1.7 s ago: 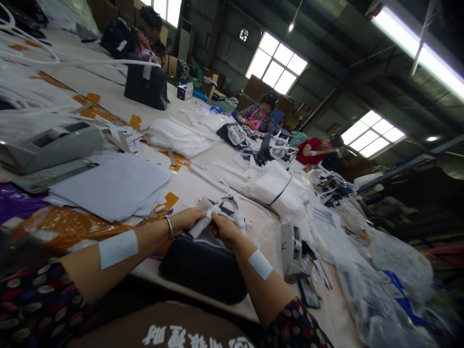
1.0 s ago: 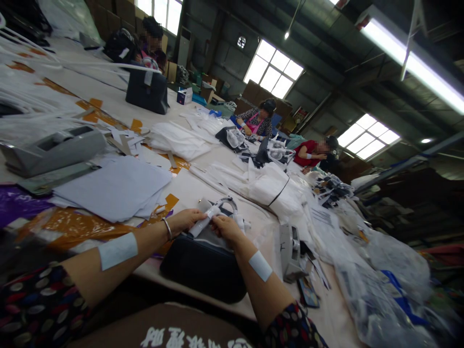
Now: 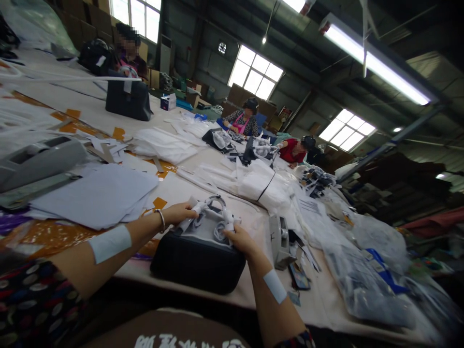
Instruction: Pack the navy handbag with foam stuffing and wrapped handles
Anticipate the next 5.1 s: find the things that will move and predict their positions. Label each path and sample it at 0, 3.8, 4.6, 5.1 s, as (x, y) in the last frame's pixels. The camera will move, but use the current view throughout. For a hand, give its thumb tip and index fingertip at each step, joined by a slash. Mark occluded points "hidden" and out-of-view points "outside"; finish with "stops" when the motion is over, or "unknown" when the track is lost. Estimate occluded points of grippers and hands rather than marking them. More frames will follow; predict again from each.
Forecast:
right hand: (223, 231)/(224, 233) (233, 245)/(231, 246) (250, 228)/(247, 229) (247, 206)/(249, 201)

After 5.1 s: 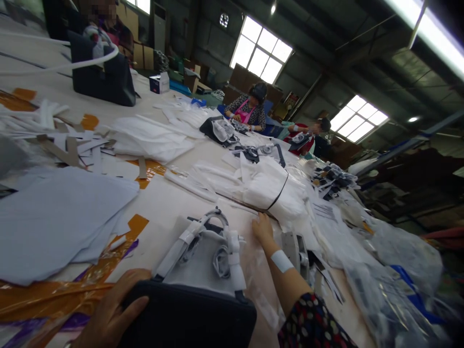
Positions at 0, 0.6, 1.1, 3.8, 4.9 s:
navy handbag with wrapped handles: (190, 304) (188, 300) (189, 306) (182, 313) (184, 315)
long white foam strip: (203, 191) (197, 190) (229, 185) (198, 277) (161, 277)
left hand: (145, 297)/(151, 279) (148, 296)/(153, 282) (145, 298)/(149, 289) unknown
right hand: (255, 221)/(257, 212) (207, 204)/(207, 194) (240, 216)/(240, 208) (239, 300)/(238, 284) (261, 315)/(262, 290)

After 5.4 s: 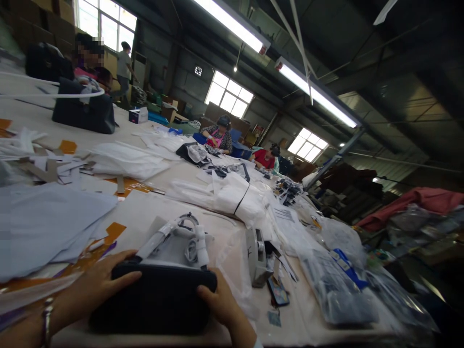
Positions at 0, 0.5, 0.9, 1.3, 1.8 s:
left hand: (138, 270)/(135, 252) (145, 262)/(139, 258) (148, 254)/(136, 253) (145, 252)/(135, 259) (162, 232)/(159, 218)
right hand: (200, 289)/(204, 272) (199, 269)/(204, 264) (195, 268)/(200, 266) (194, 260)/(197, 258) (194, 262)/(194, 261)

